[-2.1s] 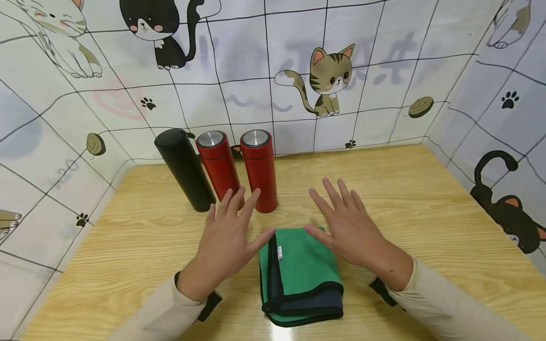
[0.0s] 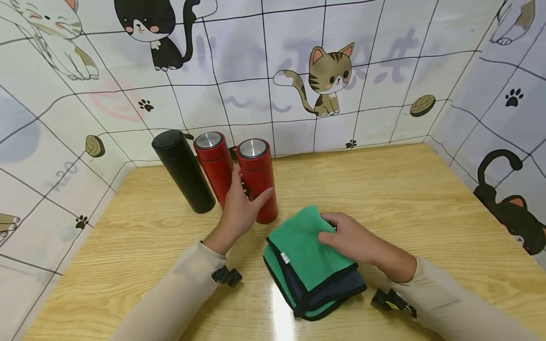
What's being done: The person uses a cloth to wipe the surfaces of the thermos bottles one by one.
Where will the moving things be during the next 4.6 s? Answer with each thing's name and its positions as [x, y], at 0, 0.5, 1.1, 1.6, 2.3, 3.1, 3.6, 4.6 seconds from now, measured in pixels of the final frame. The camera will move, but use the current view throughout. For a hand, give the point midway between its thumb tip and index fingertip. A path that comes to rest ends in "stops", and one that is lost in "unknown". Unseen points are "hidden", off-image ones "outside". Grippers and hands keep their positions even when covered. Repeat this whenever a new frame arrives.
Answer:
red thermos with silver top: [258, 180] [265, 196] [290, 215] stops
green cloth with black trim: [311, 262] [327, 220] [329, 226] [329, 233] [332, 231] [331, 231] [333, 228] [335, 224]
left hand: [265, 176] [272, 195] [296, 214] [301, 215] stops
right hand: [321, 234] [336, 201] [322, 205] [316, 214] [320, 211] [324, 210] [321, 211] [327, 204]

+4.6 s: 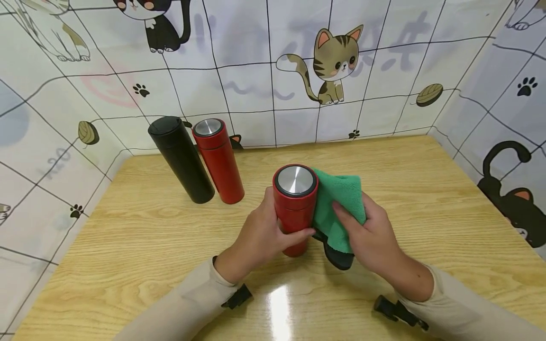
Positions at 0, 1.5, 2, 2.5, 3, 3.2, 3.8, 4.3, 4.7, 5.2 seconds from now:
green cloth with black trim: [338, 217] [333, 219] [331, 222] [332, 223] [336, 217] [332, 222] [332, 222] [330, 226] [334, 217] [335, 218]
right hand: [333, 197] [328, 202] [326, 203] [326, 204] [329, 201] [327, 202] [327, 202] [323, 208] [328, 203] [329, 202]

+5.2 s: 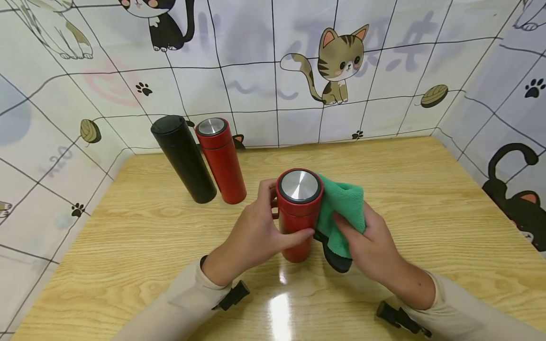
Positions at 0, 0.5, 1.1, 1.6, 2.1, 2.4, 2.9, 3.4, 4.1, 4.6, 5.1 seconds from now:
red thermos with silver top: [299, 213] [299, 213] [299, 212] [293, 215] [290, 214] [291, 215] [270, 220] [266, 218] [267, 223] [289, 221] [292, 221]
green cloth with black trim: [340, 220] [337, 224] [337, 224] [332, 227] [329, 230] [331, 226] [326, 221] [324, 218] [323, 216] [335, 226] [320, 252]
left hand: [302, 206] [304, 205] [299, 203] [304, 205] [302, 205] [301, 207] [294, 209] [292, 208] [294, 213] [303, 214] [305, 209]
right hand: [333, 203] [332, 204] [332, 204] [326, 211] [330, 206] [334, 206] [326, 208] [325, 213] [325, 214] [331, 207] [315, 225]

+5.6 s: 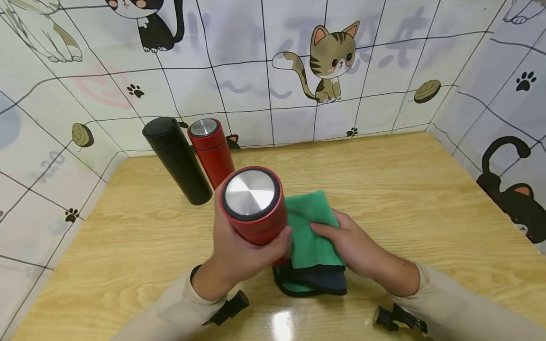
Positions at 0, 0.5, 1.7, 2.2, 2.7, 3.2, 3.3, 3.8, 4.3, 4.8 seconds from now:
red thermos with silver top: [258, 222] [248, 216] [272, 168] [292, 161] stops
red thermos with silver top: [215, 161] [215, 161] [215, 161] [215, 161] [215, 161] [215, 161] [215, 161] [215, 161] [217, 164] [230, 181]
green cloth with black trim: [311, 244] [307, 267] [313, 284] [311, 287] [310, 288] [310, 288] [309, 289] [309, 285] [310, 278] [313, 233]
left hand: [272, 200] [257, 200] [276, 149] [298, 140] [304, 140] [255, 164] [242, 167] [214, 158] [218, 154] [231, 175]
right hand: [308, 219] [305, 237] [312, 265] [308, 269] [307, 269] [307, 269] [308, 269] [306, 263] [306, 252] [318, 211]

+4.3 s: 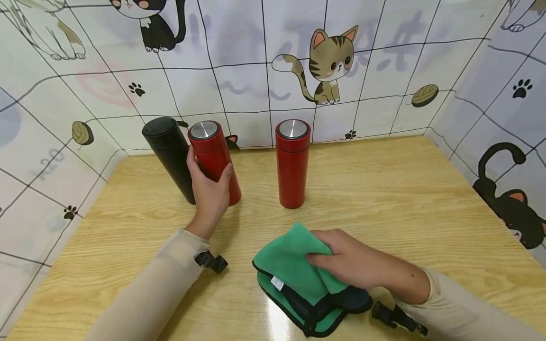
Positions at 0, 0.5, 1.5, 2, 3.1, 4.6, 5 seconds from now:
red thermos with silver top: [216, 164] [227, 181] [287, 217] stops
green cloth with black trim: [305, 279] [309, 235] [325, 225] [324, 228] [323, 231] [326, 226] [327, 223]
left hand: [216, 154] [229, 175] [291, 213] [293, 213] [293, 215] [300, 210] [301, 210]
right hand: [302, 253] [315, 212] [321, 204] [317, 208] [313, 212] [321, 207] [324, 205]

